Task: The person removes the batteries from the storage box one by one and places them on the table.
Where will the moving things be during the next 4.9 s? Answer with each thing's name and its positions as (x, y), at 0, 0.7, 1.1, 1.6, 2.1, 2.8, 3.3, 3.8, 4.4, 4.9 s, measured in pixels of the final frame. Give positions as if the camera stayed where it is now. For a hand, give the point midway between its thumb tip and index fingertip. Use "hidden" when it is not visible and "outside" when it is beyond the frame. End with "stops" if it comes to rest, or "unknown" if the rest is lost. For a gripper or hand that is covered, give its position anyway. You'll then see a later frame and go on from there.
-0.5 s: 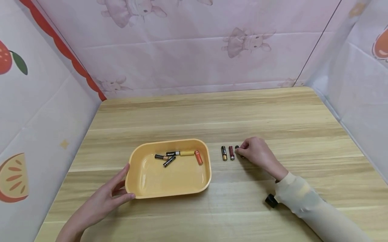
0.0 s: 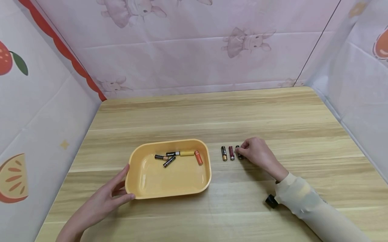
black battery: (169, 161) (169, 161) (169, 161) (169, 161) (169, 161) (169, 161) (168, 163) (172, 168) (170, 146) (186, 125)
right hand: (235, 152) (235, 152) (236, 151) (226, 135) (191, 130) (163, 153) (166, 163) (170, 169) (169, 150) (185, 130)

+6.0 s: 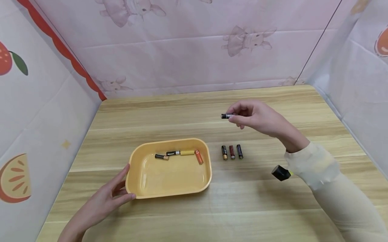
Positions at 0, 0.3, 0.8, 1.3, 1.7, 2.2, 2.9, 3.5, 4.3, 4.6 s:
black battery: (228, 116) (239, 114) (249, 110) (252, 121) (250, 140) (247, 150) stops
right hand: (226, 119) (232, 117) (241, 111) (247, 123) (245, 142) (242, 151) (242, 152) (244, 145) (202, 113) (177, 116)

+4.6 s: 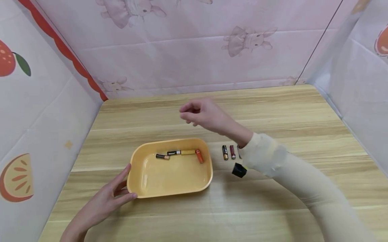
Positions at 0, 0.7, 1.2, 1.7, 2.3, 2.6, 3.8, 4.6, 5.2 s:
black and copper battery: (162, 157) (162, 157) (159, 156) (158, 163) (157, 152) (170, 131) (244, 118) (257, 142) (252, 151)
right hand: (178, 116) (161, 155) (162, 156) (160, 159) (164, 155) (173, 136) (240, 123) (253, 145) (250, 152)

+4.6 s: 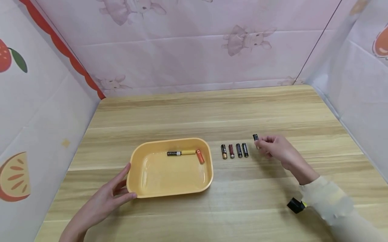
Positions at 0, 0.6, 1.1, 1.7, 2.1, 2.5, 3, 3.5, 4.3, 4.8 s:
black and copper battery: (256, 141) (252, 150) stops
black and silver battery: (174, 153) (174, 153) (174, 153) (174, 153) (174, 153) (174, 153) (174, 153) (174, 153) (170, 155) (170, 162)
right hand: (253, 145) (249, 152) (248, 151) (249, 150) (245, 137) (227, 127) (190, 119) (166, 138) (172, 155) (176, 159)

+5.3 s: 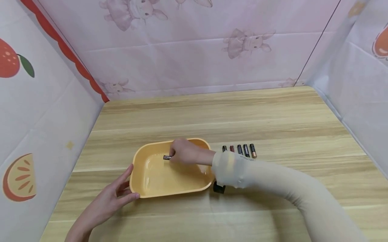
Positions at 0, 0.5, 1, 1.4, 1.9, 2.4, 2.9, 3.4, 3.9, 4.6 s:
black and silver battery: (168, 158) (169, 134) (187, 114) (210, 106) (233, 107) (251, 114) (259, 127) (261, 141) (261, 149) (260, 150)
right hand: (170, 161) (169, 140) (185, 121) (206, 112) (229, 112) (247, 117) (255, 128) (257, 144) (256, 151) (255, 152)

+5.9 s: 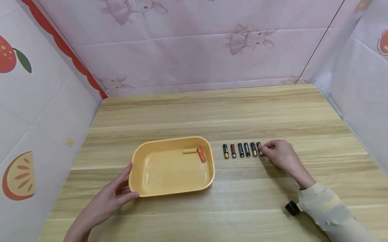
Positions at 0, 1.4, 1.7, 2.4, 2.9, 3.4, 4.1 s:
right hand: (256, 149) (211, 119) (193, 130) (187, 150) (187, 153) stops

